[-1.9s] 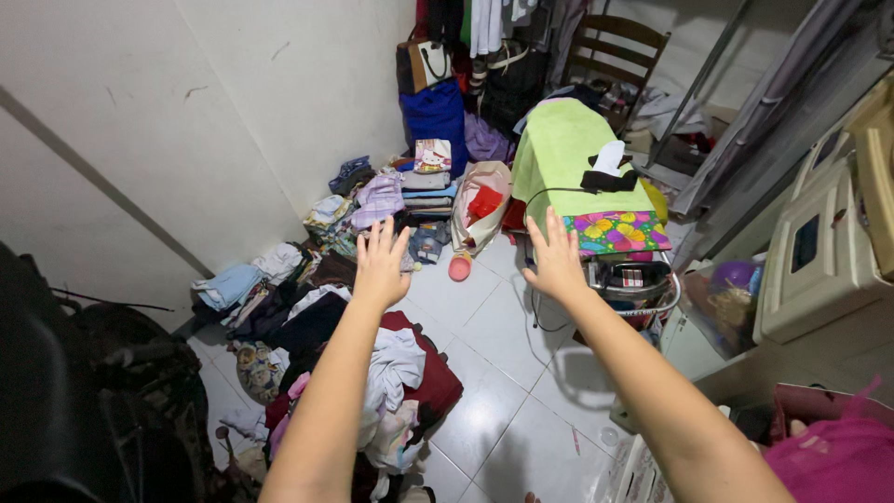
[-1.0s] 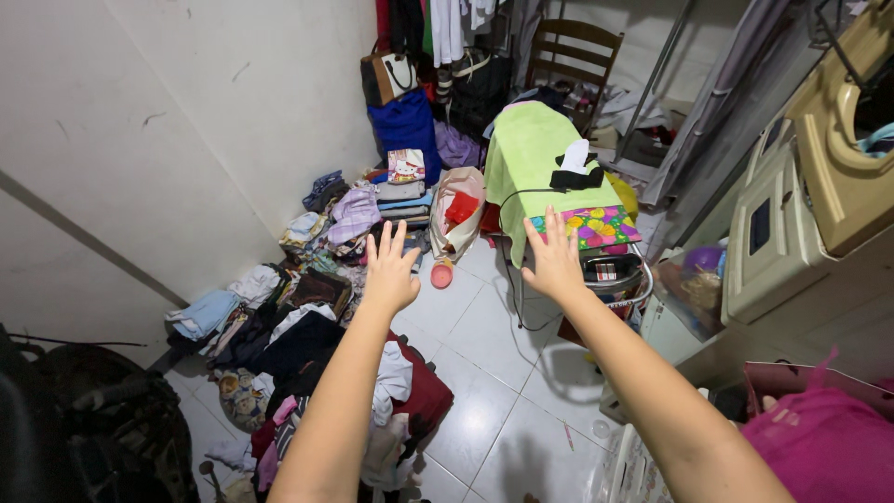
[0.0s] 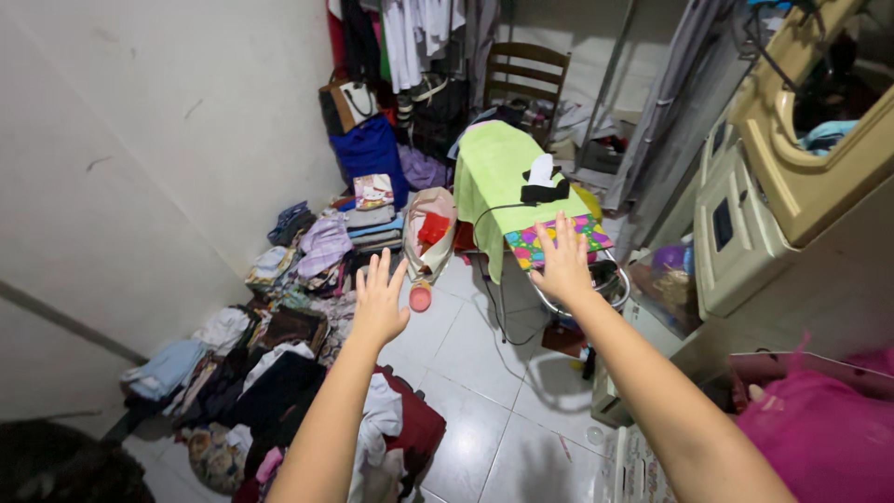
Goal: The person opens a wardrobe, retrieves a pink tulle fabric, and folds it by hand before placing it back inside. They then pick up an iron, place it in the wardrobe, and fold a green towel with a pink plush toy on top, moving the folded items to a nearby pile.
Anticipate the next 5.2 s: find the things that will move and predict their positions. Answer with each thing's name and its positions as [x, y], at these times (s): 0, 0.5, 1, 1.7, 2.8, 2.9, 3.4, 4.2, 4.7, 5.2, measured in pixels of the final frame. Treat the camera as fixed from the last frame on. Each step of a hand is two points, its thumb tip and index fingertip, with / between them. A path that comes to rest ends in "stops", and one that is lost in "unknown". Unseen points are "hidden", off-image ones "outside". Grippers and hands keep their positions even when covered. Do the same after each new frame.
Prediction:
bunch of black and white socks: [543, 182] [543, 182] [543, 182] [543, 182] [557, 214] [564, 196] [607, 97] [759, 26] outside outside
beige wardrobe door with clear pane: [775, 63] [775, 63] [775, 63] [775, 63] [775, 63] [775, 63] [775, 63] [775, 63] [775, 63] outside
beige wardrobe door with paneless window: [831, 119] [831, 119] [831, 119] [831, 119] [831, 119] [831, 119] [831, 119] outside outside outside
left hand: [404, 310]/[404, 260] [443, 268]/[448, 224] [495, 198]/[499, 155] [516, 181]/[528, 144] [522, 181]/[534, 150] [527, 175]/[538, 142] [618, 134]/[639, 98] [792, 53]/[812, 34] [841, 28]/[867, 25] outside
right hand: [531, 276]/[538, 221] [546, 252]/[562, 202] [573, 202]/[593, 156] [570, 195]/[586, 156] [563, 233]/[562, 220] [569, 218]/[569, 205] [615, 132]/[616, 116] outside outside outside

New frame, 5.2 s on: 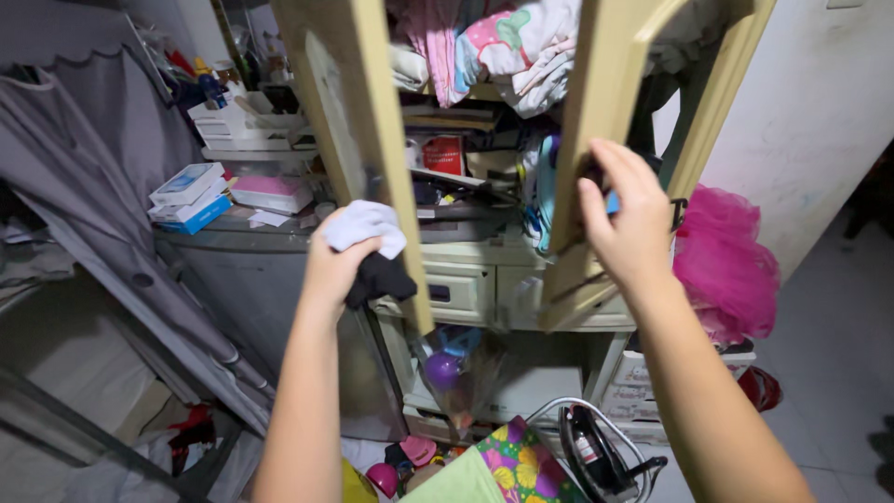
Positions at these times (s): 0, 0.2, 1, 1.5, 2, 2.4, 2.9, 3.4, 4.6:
bunch of black and white socks: [373, 251] [341, 260] [452, 256] [435, 195] [433, 194] [429, 180] [443, 184] stops
beige wardrobe door with clear pane: [356, 126] [330, 146] [259, 152] stops
beige wardrobe door with paneless window: [643, 126] [649, 146] [711, 192] stops
turquoise cartoon-print towel: [545, 196] [545, 196] [545, 196] [545, 196] [545, 196] [545, 196] [545, 196] [586, 187] [638, 190]
left hand: [380, 241]/[369, 216] [350, 250]/[328, 223] [439, 251]/[446, 238] [442, 230]/[392, 212] [460, 223]/[397, 203] [462, 229]/[422, 203] [467, 241]/[436, 214] [497, 267]/[481, 229] [645, 364]/[660, 318]
right hand: [586, 183]/[597, 144] [599, 231]/[640, 163] [463, 265]/[463, 242] [450, 214]/[439, 201] [462, 206]/[441, 192] [444, 193]/[437, 185] [487, 208]/[488, 185] [541, 226]/[546, 192] [712, 370]/[740, 331]

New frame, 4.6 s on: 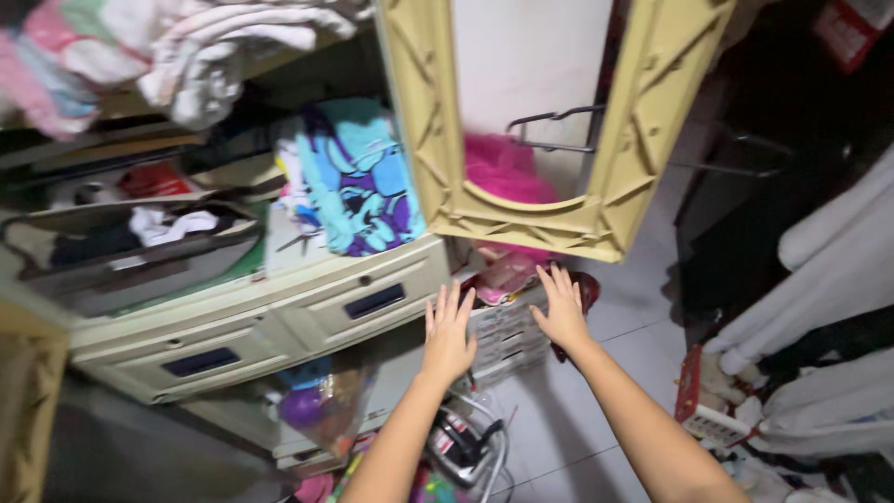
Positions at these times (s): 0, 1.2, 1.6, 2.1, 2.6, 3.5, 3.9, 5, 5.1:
pink tulle fabric: [503, 175] [503, 175] [503, 175] [503, 175] [506, 181] [659, 56] [740, 68] [771, 111] [772, 159]
left hand: [473, 337]/[471, 290] [563, 327]/[536, 281] [534, 305]/[506, 261] [511, 269]/[487, 228] [500, 259]/[479, 225] [487, 270]/[464, 239] [574, 247]/[533, 201] [628, 293]/[632, 276] [588, 325]/[598, 310]
right hand: [531, 309]/[541, 267] [563, 276]/[562, 220] [536, 258]/[529, 202] [529, 240]/[525, 185] [506, 201]/[497, 165] outside outside [761, 86]/[751, 73] [747, 118]/[739, 106]

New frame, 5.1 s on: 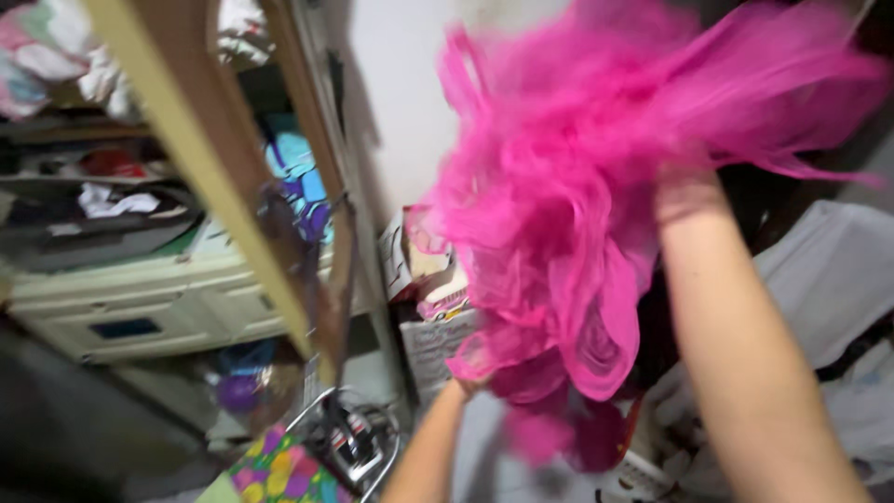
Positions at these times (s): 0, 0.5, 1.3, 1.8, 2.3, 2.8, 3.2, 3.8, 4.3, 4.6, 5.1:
pink tulle fabric: [587, 182] [415, 425] [272, 475] [145, 478] [114, 428] [144, 323] [171, 339] [272, 490] [198, 494] [217, 361] outside
left hand: [482, 333]/[497, 321] [333, 391]/[313, 362] [238, 471]/[174, 425] [175, 457]/[114, 452] outside [339, 496]/[324, 464] [332, 486]/[330, 473] outside outside outside outside
right hand: [584, 147]/[583, 137] [457, 393]/[445, 369] [220, 402]/[212, 387] outside/[188, 423] [154, 385]/[168, 345] [163, 301]/[188, 265] [181, 325]/[205, 287] [299, 442]/[259, 450] [188, 401]/[167, 377] [236, 286]/[222, 264] [227, 495]/outside

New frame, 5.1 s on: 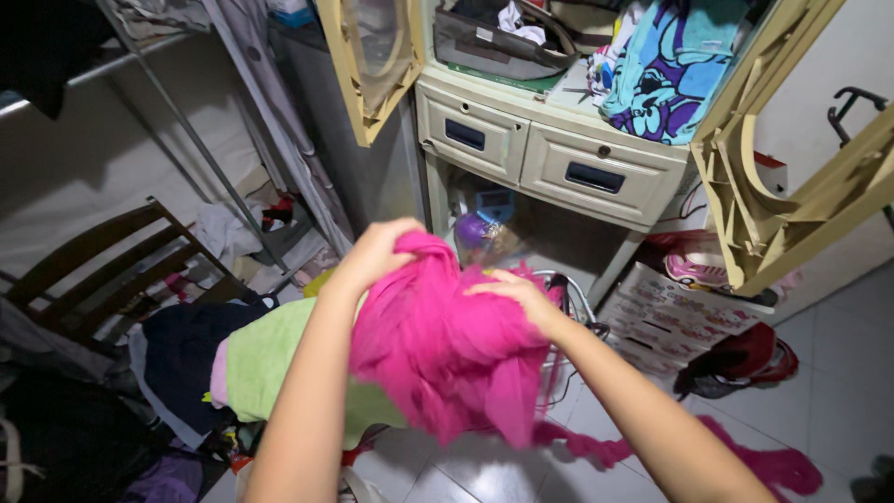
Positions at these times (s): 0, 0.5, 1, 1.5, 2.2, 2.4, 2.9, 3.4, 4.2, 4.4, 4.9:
pink tulle fabric: [454, 342] [479, 366] [475, 380] [511, 206] [480, 342] [472, 321] [539, 233] [469, 325] [516, 294] [482, 375] [456, 224]
left hand: [413, 261]/[420, 240] [436, 290]/[442, 272] [445, 309]/[457, 306] [461, 361]/[487, 377] [430, 306]/[435, 296] [446, 349]/[455, 337] [417, 318]/[428, 296] [454, 322]/[459, 311] [356, 289]/[365, 270] [399, 258]/[405, 244] [459, 388]/[463, 377]
right hand: [496, 300]/[470, 292] [492, 303]/[470, 288] [474, 304]/[456, 303] [570, 172]/[578, 150] [489, 293]/[468, 273] [495, 243]/[485, 217] [563, 220]/[540, 200] [500, 264]/[476, 257] [540, 261]/[513, 252] [492, 311]/[472, 309] [519, 186]/[503, 181]

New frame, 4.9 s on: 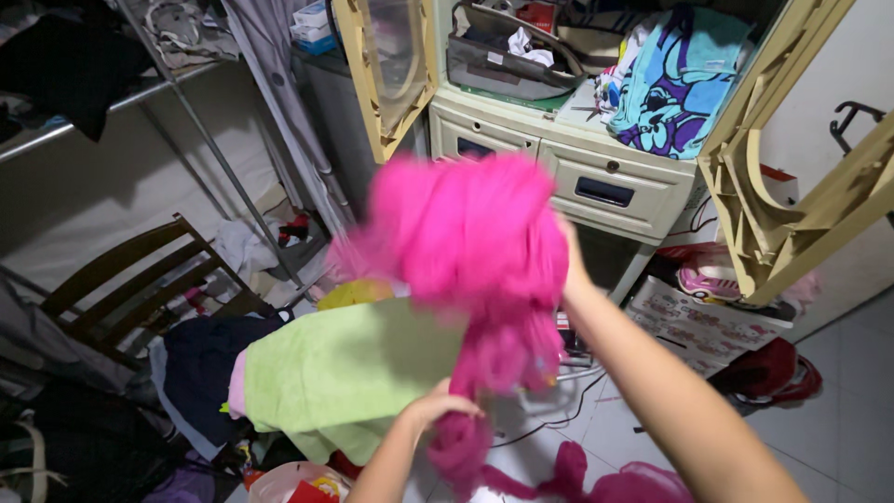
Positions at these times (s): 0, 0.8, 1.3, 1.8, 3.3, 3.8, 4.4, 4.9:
pink tulle fabric: [472, 245] [478, 346] [494, 247] [474, 299] [497, 377] [518, 346] [505, 264] [553, 271]
left hand: [472, 409]/[476, 398] [408, 263]/[409, 260] [461, 388]/[466, 355] [415, 276]/[420, 263] [483, 291]/[485, 287] [436, 294]/[432, 271] [490, 362]/[505, 345] [472, 433]/[486, 409]
right hand: [534, 209]/[519, 204] [505, 305]/[488, 292] [538, 232]/[535, 205] [503, 293]/[498, 281] [502, 339]/[456, 327] [541, 300]/[526, 284] [552, 218]/[549, 207] [558, 240]/[543, 224]

